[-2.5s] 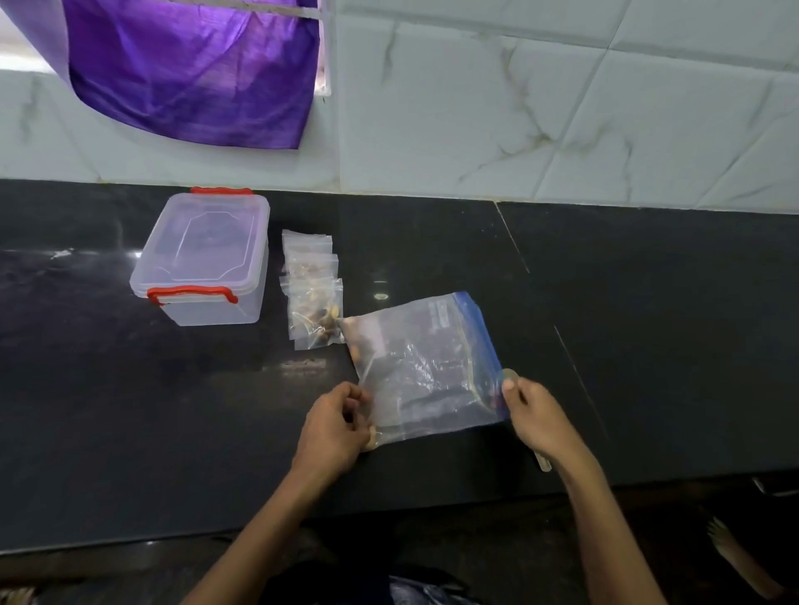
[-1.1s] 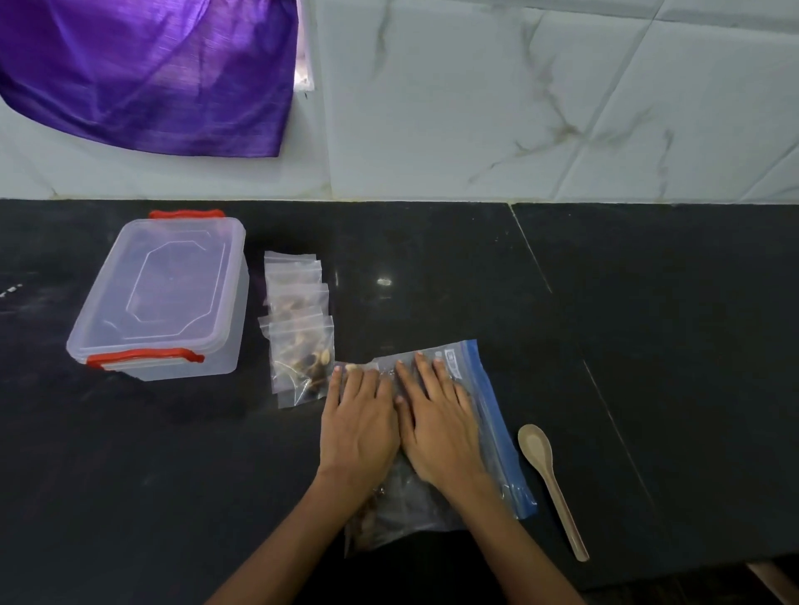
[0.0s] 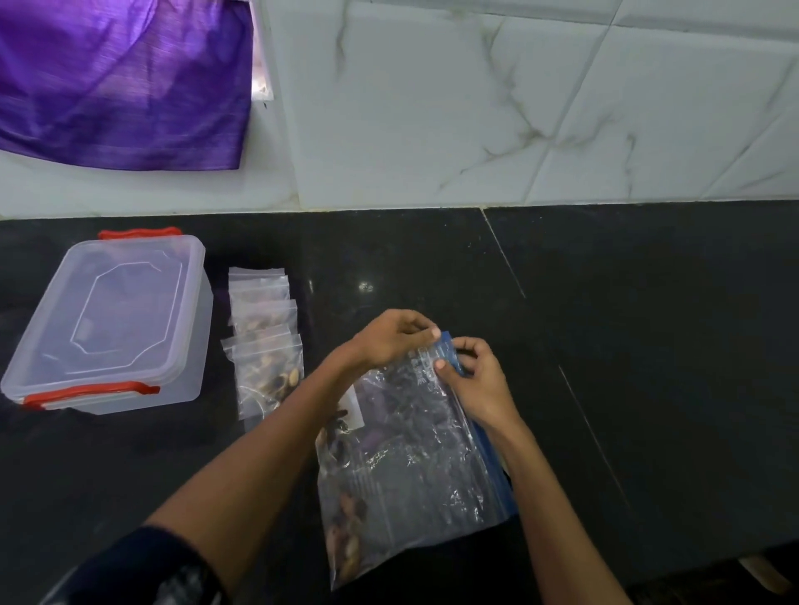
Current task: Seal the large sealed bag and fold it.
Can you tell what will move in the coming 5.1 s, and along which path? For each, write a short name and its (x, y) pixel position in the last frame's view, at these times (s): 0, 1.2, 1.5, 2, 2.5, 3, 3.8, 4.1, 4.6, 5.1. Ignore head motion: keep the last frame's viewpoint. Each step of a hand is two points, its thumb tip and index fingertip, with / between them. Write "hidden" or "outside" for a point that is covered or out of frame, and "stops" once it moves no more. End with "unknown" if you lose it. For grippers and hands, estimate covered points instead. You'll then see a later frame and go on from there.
large clear zip bag with blue seal: (409, 455) (411, 458) (412, 458) (413, 456) (410, 455) (416, 471) (414, 459) (418, 444) (376, 429) (374, 415)
left hand: (437, 337)/(435, 334) (424, 329)/(428, 309) (437, 349)/(432, 324) (438, 356)/(425, 318) (443, 369)/(427, 316) (459, 402)/(470, 319) (462, 413)/(465, 402) (459, 377)/(447, 373) (416, 344)/(391, 357) (365, 358)/(347, 363)
right hand: (434, 359)/(443, 344) (432, 363)/(433, 375) (436, 370)/(436, 381) (439, 385)/(441, 401) (444, 404)/(447, 417) (451, 435)/(459, 452) (494, 466)/(497, 462) (492, 436)/(498, 428) (453, 377)/(459, 357) (430, 354)/(444, 331)

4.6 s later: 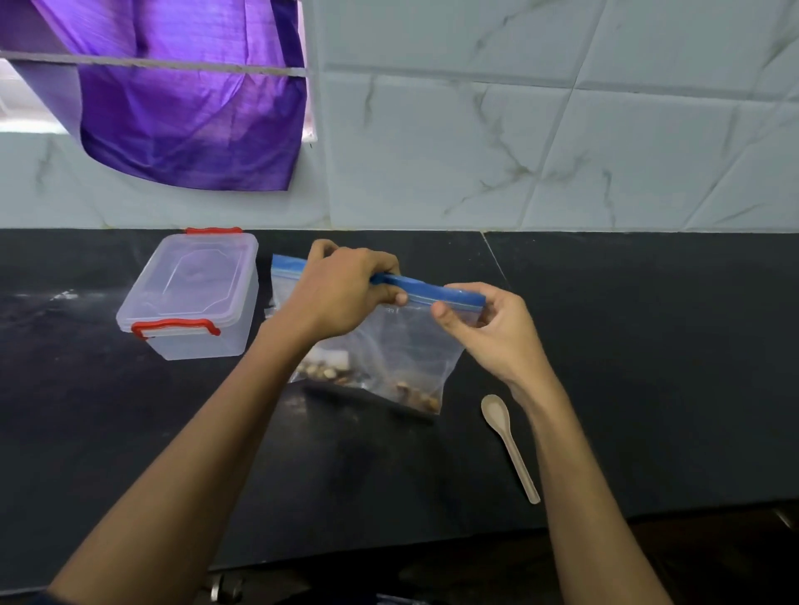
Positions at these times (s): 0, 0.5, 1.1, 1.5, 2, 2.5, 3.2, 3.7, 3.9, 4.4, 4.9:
large clear zip bag with blue seal: (378, 339) (378, 338) (385, 333) (383, 295) (387, 312) (385, 378) (388, 397) (387, 405) (383, 398) (378, 399) (376, 390)
left hand: (408, 280)/(391, 287) (373, 298)/(361, 297) (322, 341)/(325, 312) (308, 287)/(313, 283) (292, 275)/(303, 287) (326, 347)/(317, 346) (352, 430)/(364, 419) (346, 457)/(341, 451) (329, 441)/(335, 426) (362, 450)/(363, 425) (353, 443)/(359, 429)
right hand: (433, 299)/(439, 291) (419, 292)/(432, 282) (439, 335)/(457, 280) (458, 295)/(456, 288) (473, 291)/(473, 284) (442, 353)/(455, 353) (434, 430)/(419, 432) (419, 471)/(411, 451) (423, 433)/(427, 437) (414, 403)/(422, 406) (408, 399)/(409, 407)

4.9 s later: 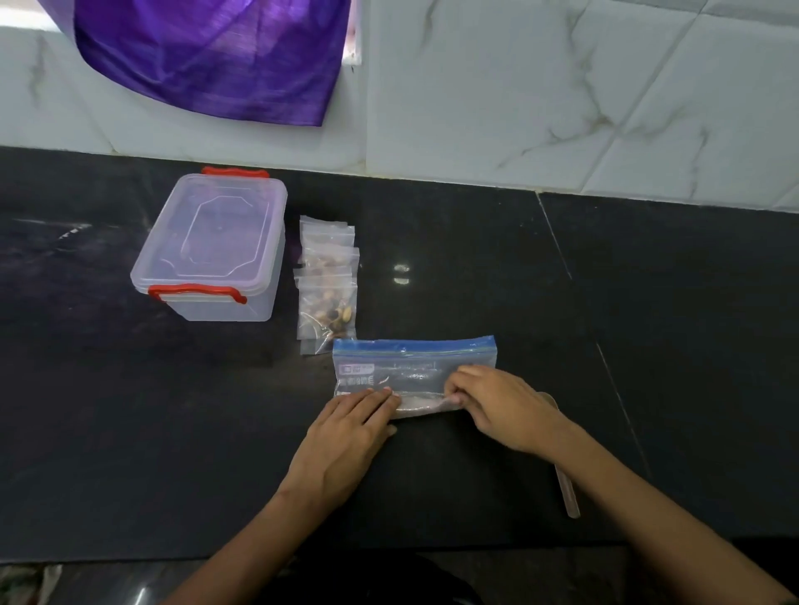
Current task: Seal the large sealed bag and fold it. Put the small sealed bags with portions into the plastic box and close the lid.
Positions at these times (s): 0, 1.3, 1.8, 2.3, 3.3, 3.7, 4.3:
large clear zip bag with blue seal: (415, 377) (406, 362) (411, 358) (407, 359) (386, 247) (383, 248) (375, 258)
left hand: (388, 434)/(393, 415) (384, 352)/(363, 351) (376, 346)/(360, 355) (385, 374)/(363, 368) (391, 282)/(388, 249) (386, 287)/(383, 242) (320, 275)/(292, 215)
right hand: (450, 392)/(450, 399) (434, 351)/(451, 353) (444, 329)/(433, 311) (415, 336)/(425, 343) (395, 269)/(393, 262) (396, 268)/(392, 263) (392, 225)/(395, 216)

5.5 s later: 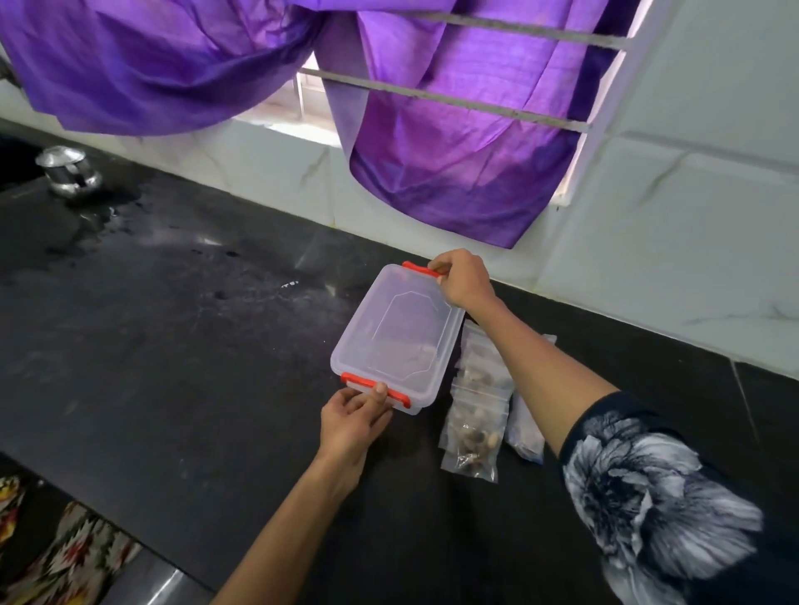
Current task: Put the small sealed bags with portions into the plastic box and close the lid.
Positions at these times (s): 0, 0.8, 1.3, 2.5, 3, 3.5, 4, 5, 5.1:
clear plastic box with red latches: (402, 349) (529, 487) (519, 562) (517, 573) (515, 569) (513, 572) (519, 561) stops
clear plastic box lid: (399, 333) (540, 494) (529, 570) (533, 568) (529, 563) (528, 562) (529, 564) (427, 427) (388, 414)
left hand: (381, 385)/(378, 382) (417, 495)/(422, 440) (421, 517)/(434, 488) (449, 509)/(451, 507) (450, 515)/(442, 490) (451, 519)/(430, 505) (412, 495)/(429, 529) (312, 497)/(320, 498) (300, 512)/(305, 513)
right hand: (446, 275)/(430, 268) (677, 491)/(690, 461) outside/(660, 590) (650, 604)/(664, 582) outside outside outside (566, 369)/(541, 359) (491, 339)/(469, 334)

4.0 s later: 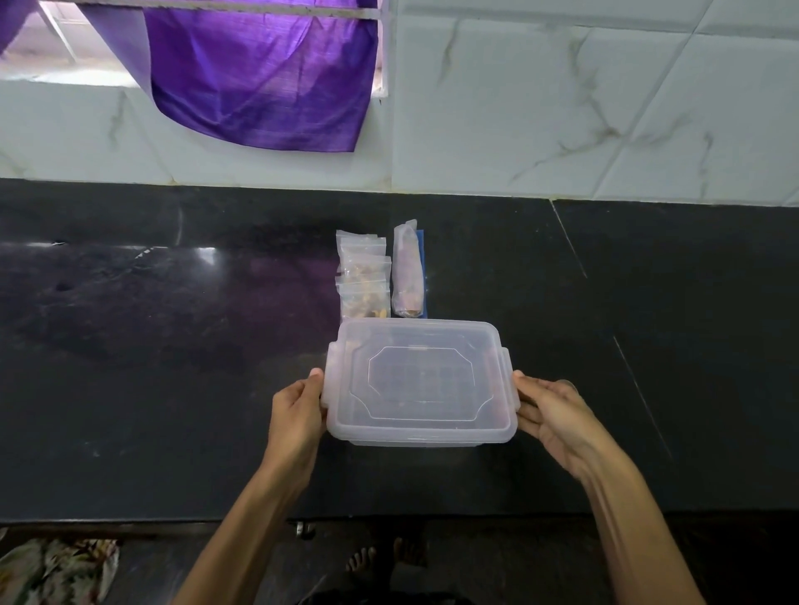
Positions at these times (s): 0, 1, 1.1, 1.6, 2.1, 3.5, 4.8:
large clear zip bag with blue seal: (408, 269) (408, 269) (408, 269) (408, 269) (408, 269) (414, 256) (416, 346)
clear plastic box lid: (422, 379) (295, 297) (268, 308) (264, 376) (267, 380) (257, 378) (257, 378)
left hand: (316, 368)/(343, 391) (208, 382)/(215, 379) (211, 409)/(215, 406) (244, 453)/(254, 451) (243, 453)/(255, 447) (424, 302)/(412, 273) (343, 415)/(370, 378)
right hand: (508, 376)/(502, 384) (390, 212)/(372, 212) (336, 216)/(318, 220) (299, 301)/(291, 302) (301, 305)/(294, 302) (434, 242)/(410, 231) (470, 397)/(451, 365)

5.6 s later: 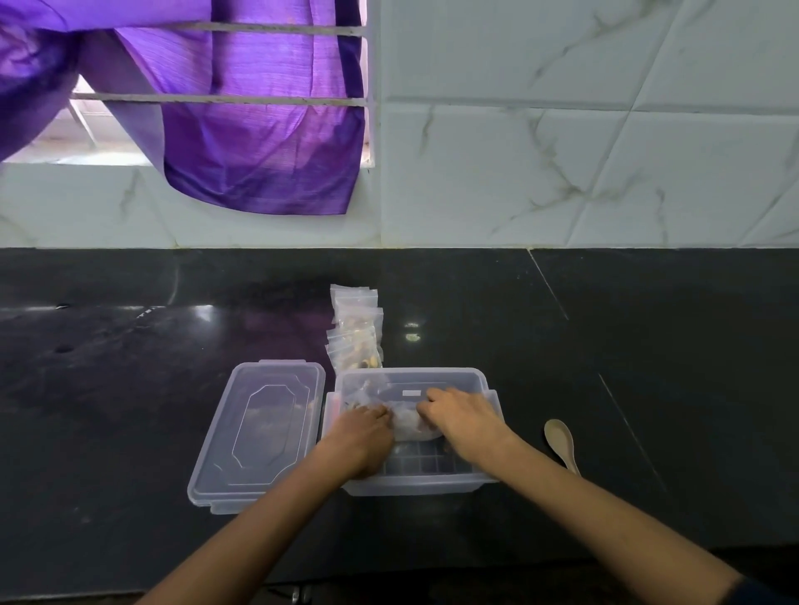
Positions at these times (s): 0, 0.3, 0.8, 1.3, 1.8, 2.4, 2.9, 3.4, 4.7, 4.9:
small clear bags of nuts: (355, 351) (355, 351) (353, 350) (357, 349) (359, 350) (369, 314) (387, 444) (380, 443) stops
left hand: (383, 443)/(392, 413) (372, 379)/(387, 360) (345, 373)/(339, 386) (343, 352)/(344, 354) (361, 363)/(347, 367) (355, 320)/(359, 329) (364, 433)/(352, 420) (350, 370)/(338, 371) (357, 323)/(346, 321) (356, 321)/(335, 314)
right hand: (438, 433)/(421, 411) (408, 402)/(399, 385) (369, 364)/(384, 361) (359, 364)/(371, 362) (356, 367)/(373, 355) (393, 326)/(387, 311) (403, 445)/(404, 430) (394, 386)/(398, 375) (354, 333)/(370, 323) (364, 332)/(366, 324)

